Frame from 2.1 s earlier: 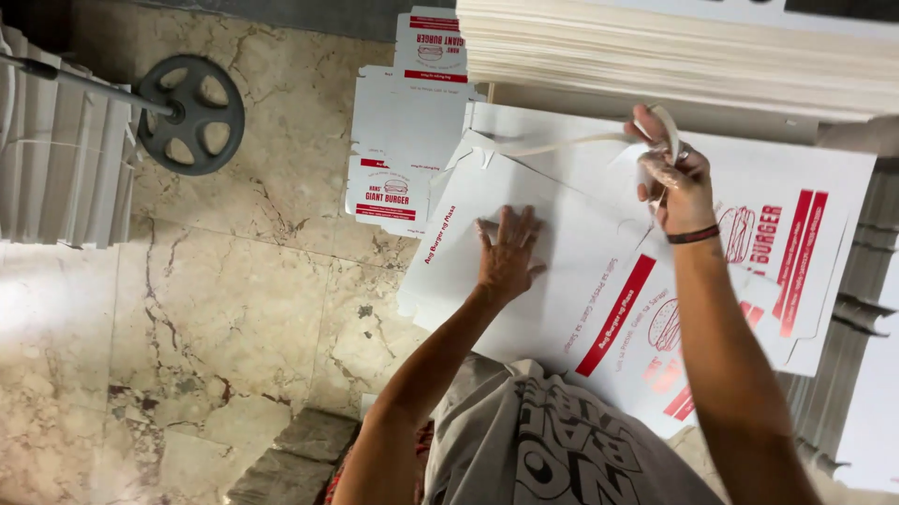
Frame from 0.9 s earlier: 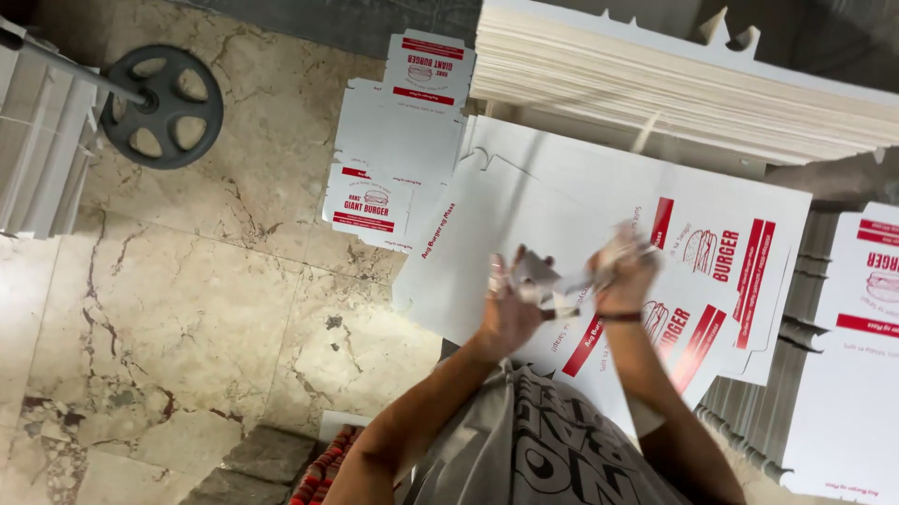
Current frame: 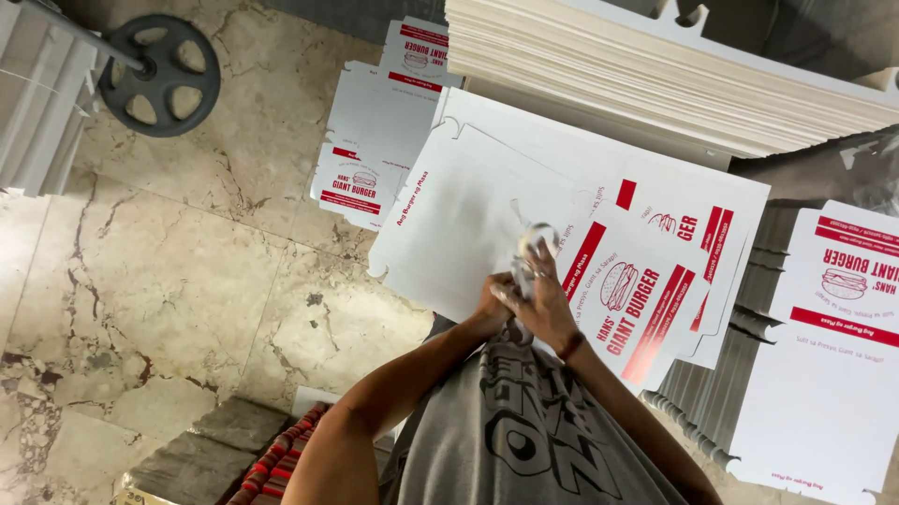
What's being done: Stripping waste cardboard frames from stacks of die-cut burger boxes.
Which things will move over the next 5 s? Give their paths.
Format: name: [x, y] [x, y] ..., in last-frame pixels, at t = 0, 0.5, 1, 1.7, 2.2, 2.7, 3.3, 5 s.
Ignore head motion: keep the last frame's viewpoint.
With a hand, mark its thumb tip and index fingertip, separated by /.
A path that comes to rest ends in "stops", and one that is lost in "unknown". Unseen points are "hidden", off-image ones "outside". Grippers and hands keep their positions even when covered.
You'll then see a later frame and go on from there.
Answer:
white cardboard waste strips: [528, 260] [504, 294] [530, 271] [531, 259] [553, 283] [534, 365] [622, 243] hidden
left hand: [515, 293]/[525, 286] [468, 299]/[490, 311] [538, 278]/[542, 273] [548, 304]/[537, 284] [548, 316]/[565, 271] [567, 386]/[585, 360] [625, 257]/[638, 228] [425, 224]/[416, 236]
right hand: [499, 295]/[521, 249] [529, 307]/[525, 311] [533, 282]/[529, 256] [525, 289]/[519, 280] unknown

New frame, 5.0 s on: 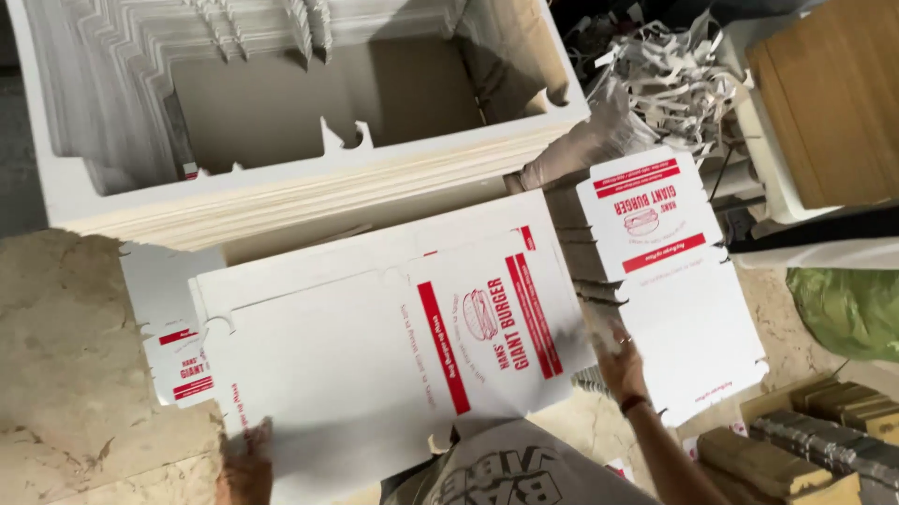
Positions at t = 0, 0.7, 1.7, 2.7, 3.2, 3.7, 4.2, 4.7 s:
stripped white and red burger box blanks: [400, 358] [420, 341] hidden [703, 264] [669, 264] [658, 268] [652, 268] [628, 265]
left hand: [264, 423]/[267, 433] [271, 437]/[224, 403] [457, 329]/[445, 277] [659, 339]/[653, 345] [610, 267]/[595, 258] [595, 281]/[584, 262] [597, 262]/[587, 251] [442, 338]/[440, 325]
right hand: [599, 333]/[614, 321] [552, 357]/[557, 365] unknown

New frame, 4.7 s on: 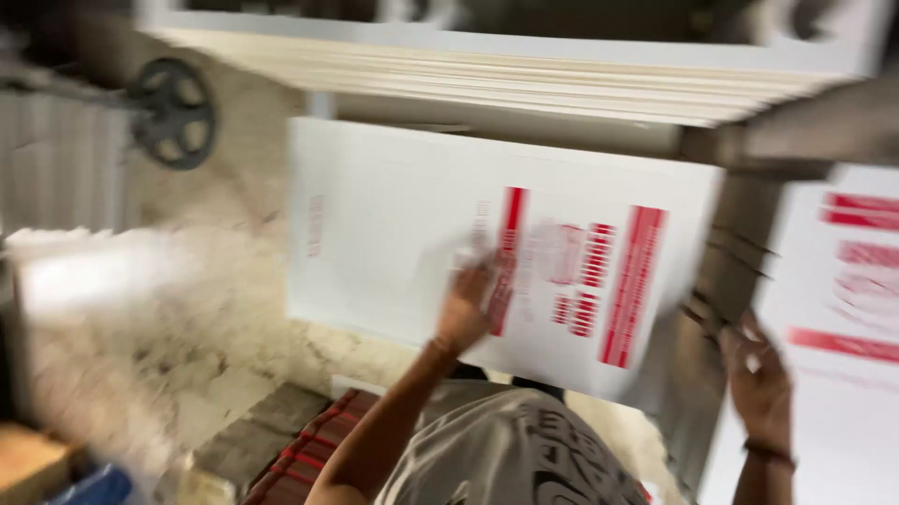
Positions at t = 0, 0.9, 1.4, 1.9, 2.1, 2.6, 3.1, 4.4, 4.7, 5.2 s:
die-cut burger box sheets with waste frame: [485, 252] [493, 253] [491, 248] [484, 251] [485, 242] [463, 248] stops
left hand: [501, 294]/[504, 281] [324, 248]/[294, 223] [313, 246]/[299, 213] [314, 254]/[305, 264] [306, 244]/[304, 237] [314, 259]/[304, 238] [298, 299]/[289, 267] [314, 297]/[302, 278] stops
right hand: [744, 341]/[752, 326] [685, 367]/[700, 366] [676, 351]/[703, 367] [678, 354]/[698, 364] [664, 353]/[680, 354] [638, 355]/[670, 353] [645, 380]/[656, 371] [648, 375]/[657, 374] [639, 372]/[653, 379] [650, 381]/[666, 369]

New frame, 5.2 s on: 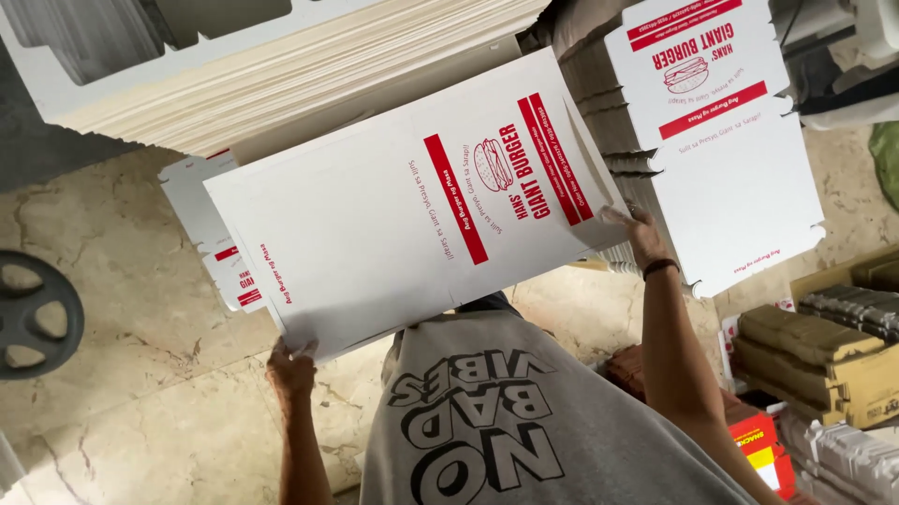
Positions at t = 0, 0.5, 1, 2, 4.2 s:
die-cut burger box sheets with waste frame: [419, 208] [422, 208] [431, 209] [419, 239] [420, 237]
left hand: [315, 340]/[284, 334] [313, 341]/[283, 336] [291, 344]/[275, 328] [537, 265]/[500, 218] [537, 218]/[545, 153]
right hand: [611, 209]/[614, 200] [635, 204]/[596, 208] [594, 227]/[589, 222] [591, 263]/[580, 258] [548, 95]/[560, 111]

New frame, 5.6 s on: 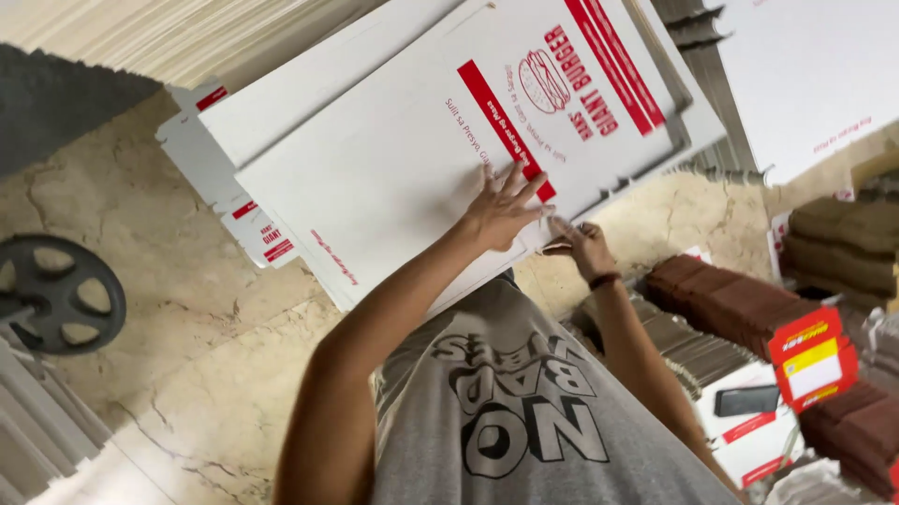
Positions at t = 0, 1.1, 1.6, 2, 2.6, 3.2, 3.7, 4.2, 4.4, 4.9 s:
die-cut burger box sheets with waste frame: [471, 154] [471, 144] [479, 142] [484, 133] [486, 128] [480, 161] [479, 142] stops
left hand: [498, 233]/[545, 210] [519, 217]/[549, 179] [524, 220]/[558, 173] [505, 224]/[542, 170] [508, 222]/[522, 165] [396, 304]/[426, 257] [395, 304]/[430, 252] [373, 270]/[404, 211] [357, 268]/[386, 205] [387, 163]/[371, 110]
right hand: [554, 223]/[573, 241] [545, 226]/[539, 235] [541, 221]/[540, 259] [541, 211]/[544, 244] [547, 226]/[547, 248] [439, 328]/[433, 317] [407, 318]/[406, 331] [417, 317]/[407, 311] [410, 323]/[412, 310] [413, 334]/[407, 336]

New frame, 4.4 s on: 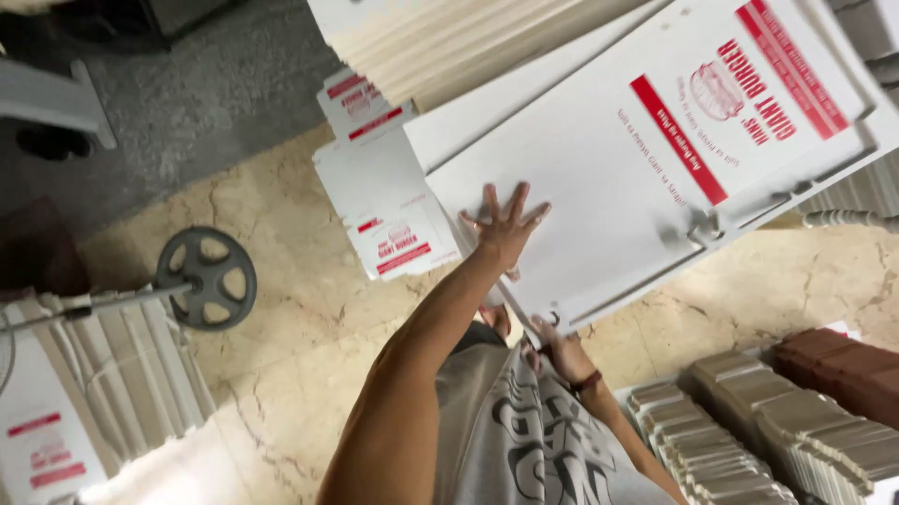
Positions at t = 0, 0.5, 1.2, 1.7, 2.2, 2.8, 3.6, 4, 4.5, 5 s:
die-cut burger box sheets with waste frame: [646, 154] [641, 162] [709, 248] [796, 152] [586, 209] [603, 172] [584, 167] [588, 164] [591, 163] [594, 160]
left hand: [510, 267]/[547, 212] [548, 177]/[542, 129] [671, 172]/[669, 159] [567, 168]/[571, 107] [508, 305]/[495, 291] [539, 297]/[538, 309] [807, 162]/[794, 107] [792, 171]/[793, 109] [789, 175]/[789, 109] [771, 180]/[786, 114]
right hand: [540, 336]/[538, 326] [548, 343]/[535, 348] [739, 404]/[730, 391] [842, 352]/[834, 335] [777, 49]/[776, 24] [830, 97]/[825, 91] [809, 145]/[829, 156] [832, 151]/[822, 173] [813, 174]/[813, 199] [821, 165]/[803, 180]

